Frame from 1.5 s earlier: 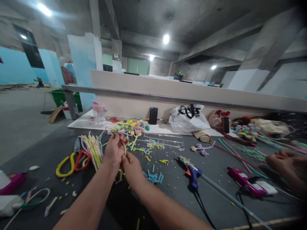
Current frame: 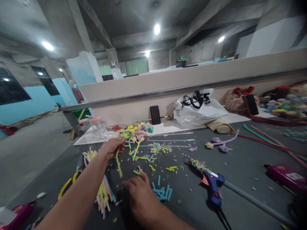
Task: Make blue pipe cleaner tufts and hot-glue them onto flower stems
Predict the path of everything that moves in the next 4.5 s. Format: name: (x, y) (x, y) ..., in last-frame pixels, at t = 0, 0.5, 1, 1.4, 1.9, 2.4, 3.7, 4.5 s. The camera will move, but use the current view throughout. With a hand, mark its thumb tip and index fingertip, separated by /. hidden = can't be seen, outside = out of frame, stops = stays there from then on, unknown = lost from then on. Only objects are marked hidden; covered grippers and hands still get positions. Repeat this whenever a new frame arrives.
yellow-green pipe cleaner flower stem: (118, 160) (116, 168) (110, 180) (120, 167) (120, 164) stops
left hand: (125, 142)/(126, 142) (128, 146)/(129, 148) (124, 150)/(122, 154) (128, 145)/(128, 147) unknown
right hand: (130, 197)/(121, 190) (132, 196)/(123, 189) (133, 193)/(122, 184) (132, 194)/(123, 185) (134, 195)/(125, 192) (131, 197)/(123, 187) outside (162, 183)/(158, 181)

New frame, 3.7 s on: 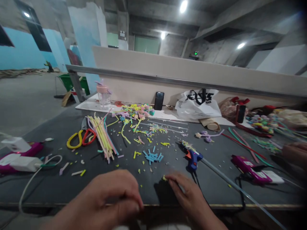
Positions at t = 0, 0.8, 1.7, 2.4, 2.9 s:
left hand: (127, 193)/(127, 197) (151, 138)/(155, 139) (156, 141)/(156, 143) (156, 142)/(152, 144) (157, 146)/(152, 150)
right hand: (171, 182)/(165, 181) (163, 147)/(160, 146) (157, 144)/(157, 146) (159, 142)/(158, 143) (156, 149)/(157, 150)

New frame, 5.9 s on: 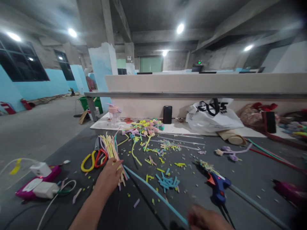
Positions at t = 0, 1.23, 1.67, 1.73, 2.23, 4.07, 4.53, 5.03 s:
long blue pipe cleaner: (153, 190) (59, 217) (44, 196) (43, 194) (89, 165) (154, 174) (157, 178) (157, 170)
scissors with red and yellow handles: (95, 157) (95, 157) (95, 157) (99, 157) (106, 142) (198, 197) (197, 197) (201, 201)
left hand: (120, 166)/(123, 161) (104, 169)/(106, 174) unknown

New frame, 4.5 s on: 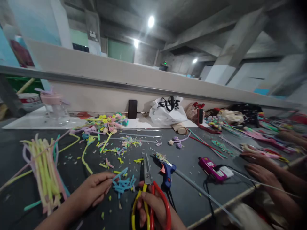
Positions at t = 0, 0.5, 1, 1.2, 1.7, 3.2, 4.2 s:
long blue pipe cleaner: (109, 183) (109, 174) (109, 174) (110, 174) (63, 191) (72, 184) (133, 148)
scissors with red and yellow handles: (149, 188) (151, 190) (151, 192) (150, 192) (153, 189) (136, 172) (136, 170)
left hand: (115, 179)/(119, 182) (114, 171)/(117, 174) (117, 172)/(117, 172) (119, 171)/(120, 172) (108, 174)/(114, 174) (111, 179)/(119, 174) (108, 178)/(116, 167)
right hand: (143, 190)/(140, 184) (147, 193)/(142, 187) (145, 197)/(141, 189) (144, 187)/(140, 196) (145, 195)/(145, 192) (124, 186)/(127, 190) (131, 184)/(130, 186)

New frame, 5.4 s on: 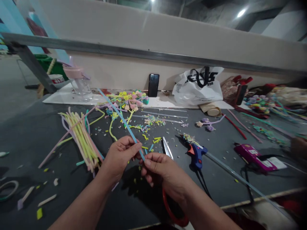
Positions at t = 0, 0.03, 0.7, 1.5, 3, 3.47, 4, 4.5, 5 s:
long blue pipe cleaner: (122, 119) (120, 119) (121, 135) (96, 134) (139, 124) (137, 129) (114, 129) (110, 124) (109, 124)
scissors with red and yellow handles: (170, 161) (169, 161) (173, 162) (176, 179) (168, 148) (170, 152) (172, 160) (172, 168) (173, 172)
left hand: (142, 144)/(141, 148) (142, 144)/(141, 148) (143, 145)/(141, 147) (148, 155)/(150, 159) (155, 161)/(157, 166) (159, 167)/(161, 168) (158, 166)/(159, 168) (152, 162)/(154, 164) (151, 161)/(153, 164)
right hand: (144, 160)/(144, 166) (144, 159)/(144, 166) (155, 156)/(154, 159) (154, 156)/(147, 159) (154, 165)/(160, 166) (155, 172)/(163, 170) (157, 172)/(157, 170) (154, 169)/(154, 174) (155, 165)/(155, 174)

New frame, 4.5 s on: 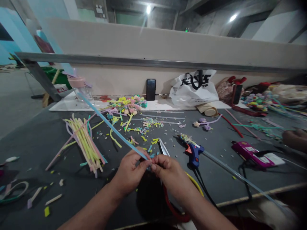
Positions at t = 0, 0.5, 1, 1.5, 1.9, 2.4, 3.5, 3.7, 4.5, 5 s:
long blue pipe cleaner: (110, 127) (109, 126) (116, 134) (121, 128) (116, 156) (109, 195) (145, 163) (140, 162) (143, 163) (137, 162)
scissors with red and yellow handles: (168, 165) (168, 167) (170, 172) (174, 166) (173, 166) (174, 171) (173, 162) (173, 167) (174, 171) (174, 171)
left hand: (149, 160)/(151, 161) (148, 159)/(150, 161) (149, 158)/(150, 160) (151, 159)/(161, 156) (159, 162)/(164, 160) (164, 175)/(170, 179) (151, 137)/(146, 136) (144, 140)/(139, 138) (148, 144)/(146, 143) (145, 138)/(141, 131)
right hand: (151, 166)/(151, 171) (151, 161)/(152, 171) (150, 162)/(151, 167) (164, 163)/(163, 169) (170, 165)/(170, 175) (170, 177)/(172, 182) (161, 150)/(159, 149) (180, 164)/(174, 161) (192, 152)/(195, 144) (148, 135)/(145, 133)

